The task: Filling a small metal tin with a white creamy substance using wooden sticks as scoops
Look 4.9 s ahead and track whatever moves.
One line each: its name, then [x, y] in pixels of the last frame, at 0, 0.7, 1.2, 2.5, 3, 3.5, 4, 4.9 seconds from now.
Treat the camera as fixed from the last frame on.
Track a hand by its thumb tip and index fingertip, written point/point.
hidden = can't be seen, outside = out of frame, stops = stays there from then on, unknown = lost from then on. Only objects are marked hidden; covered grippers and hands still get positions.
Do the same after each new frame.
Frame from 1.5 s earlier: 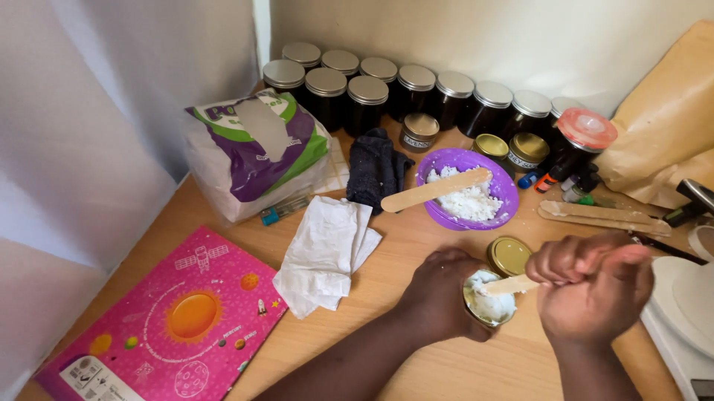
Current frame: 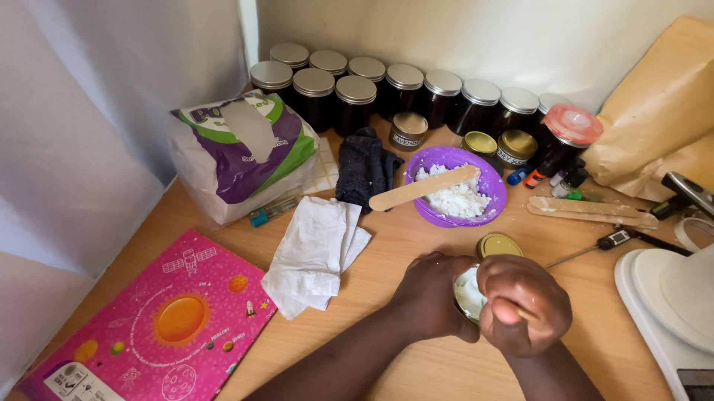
flat wooden stick: [522, 313] [512, 280] [491, 277] [501, 275] [522, 294] [545, 316] [496, 277] [524, 335]
left hand: [469, 337]/[480, 284] [464, 331]/[460, 234] [480, 327]/[476, 274] [481, 328]/[478, 268] [477, 329]/[482, 274] [474, 329]/[480, 279] [479, 326]/[474, 251] [476, 327]/[477, 277]
right hand: [499, 302]/[493, 300] [647, 267]/[574, 280] [584, 325]/[540, 318] [626, 314]/[559, 307] [539, 334]/[519, 316] [525, 318]/[507, 304] [602, 255]/[547, 275] [504, 337]/[499, 318]

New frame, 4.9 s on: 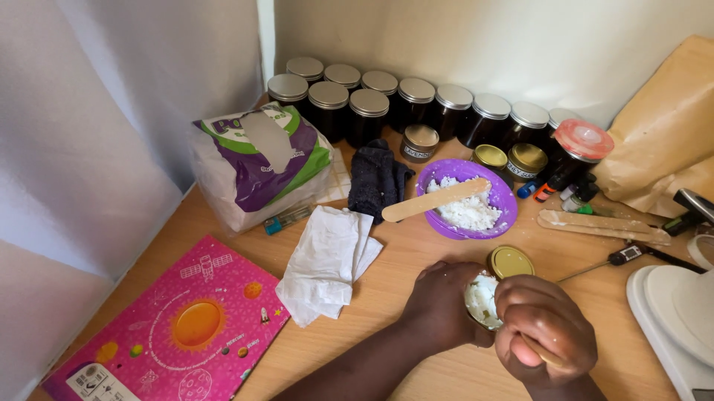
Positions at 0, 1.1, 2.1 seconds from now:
small metal tin with white cream: [482, 301] [495, 299] [494, 186]
flat wooden stick: [538, 349] [540, 289] [585, 228]
left hand: [487, 340]/[488, 290] [501, 336]/[492, 266] [474, 165]/[533, 159]
right hand: [519, 350]/[513, 332] [682, 305]/[616, 301] [608, 223]/[586, 227]

